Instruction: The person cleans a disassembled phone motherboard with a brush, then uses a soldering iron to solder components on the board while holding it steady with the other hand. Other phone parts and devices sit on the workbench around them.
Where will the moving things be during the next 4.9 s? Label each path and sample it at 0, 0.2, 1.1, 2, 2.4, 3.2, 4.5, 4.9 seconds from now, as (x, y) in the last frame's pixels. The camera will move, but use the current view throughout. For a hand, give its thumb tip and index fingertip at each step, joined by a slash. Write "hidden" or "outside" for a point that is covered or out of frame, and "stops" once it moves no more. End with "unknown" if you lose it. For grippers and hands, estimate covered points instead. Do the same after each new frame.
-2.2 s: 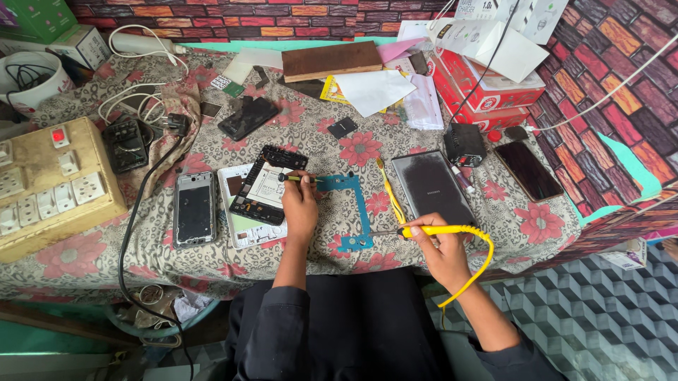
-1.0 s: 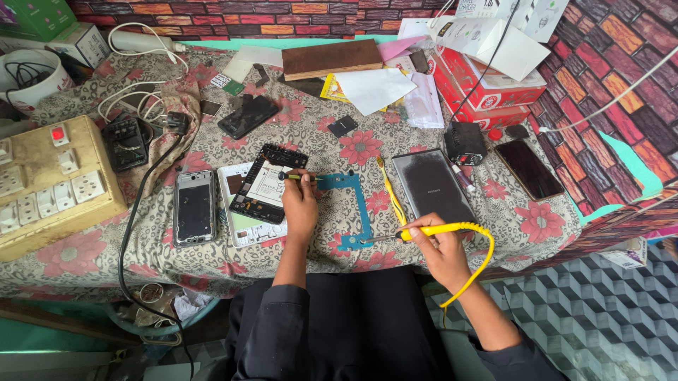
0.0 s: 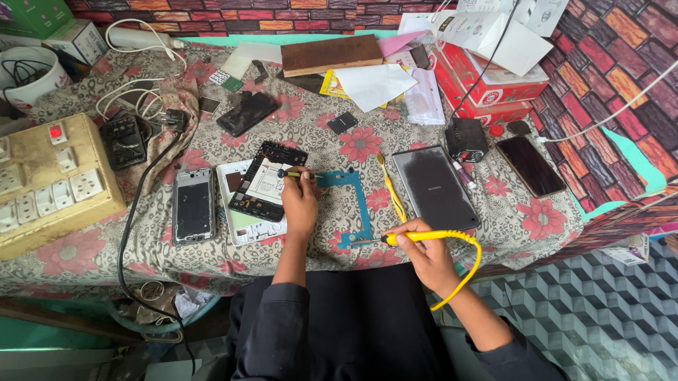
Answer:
yellow soldering iron: (413, 237) (411, 238) (403, 243) (401, 244) (421, 233) stops
right hand: (399, 236)/(395, 233) (397, 237)/(391, 234) (390, 244)/(385, 239) (387, 244)/(382, 240) (408, 232)/(404, 229) stops

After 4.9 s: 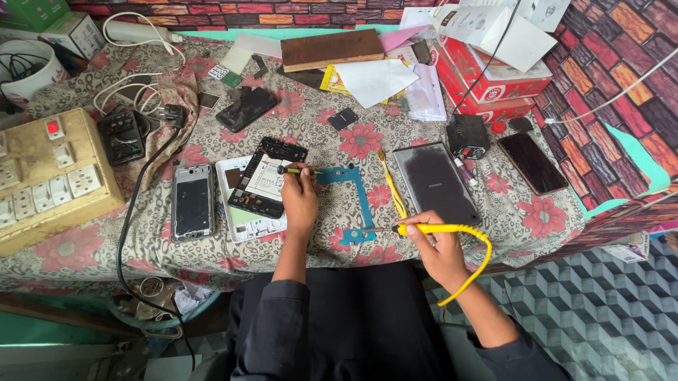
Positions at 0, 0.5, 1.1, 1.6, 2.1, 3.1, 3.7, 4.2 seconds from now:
yellow soldering iron: (425, 229) (423, 233) (423, 231) (418, 238) (413, 241) (405, 245) stops
right hand: (408, 227)/(405, 223) (408, 231)/(405, 229) (409, 231)/(405, 229) (404, 238)/(400, 234) (398, 243)/(396, 239) (391, 248)/(388, 242) stops

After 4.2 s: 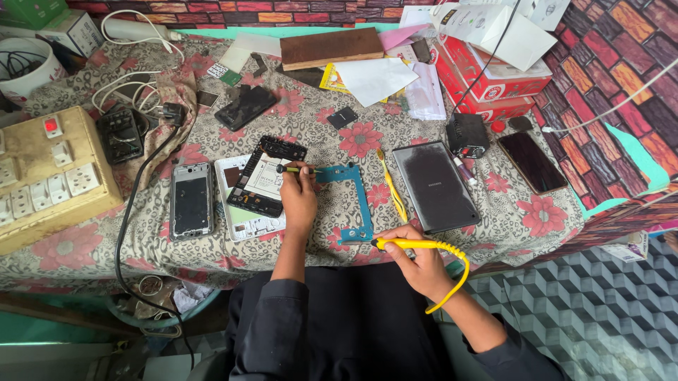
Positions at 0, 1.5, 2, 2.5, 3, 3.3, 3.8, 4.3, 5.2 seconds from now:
yellow soldering iron: (403, 243) (417, 233) (417, 232) (414, 232) (418, 230) stops
right hand: (388, 244)/(387, 240) (403, 232)/(401, 226) (402, 230)/(399, 225) (400, 232)/(398, 227) (404, 229)/(401, 224) (403, 231)/(400, 225) (401, 231)/(398, 225) (402, 231)/(399, 225) (406, 228)/(404, 223)

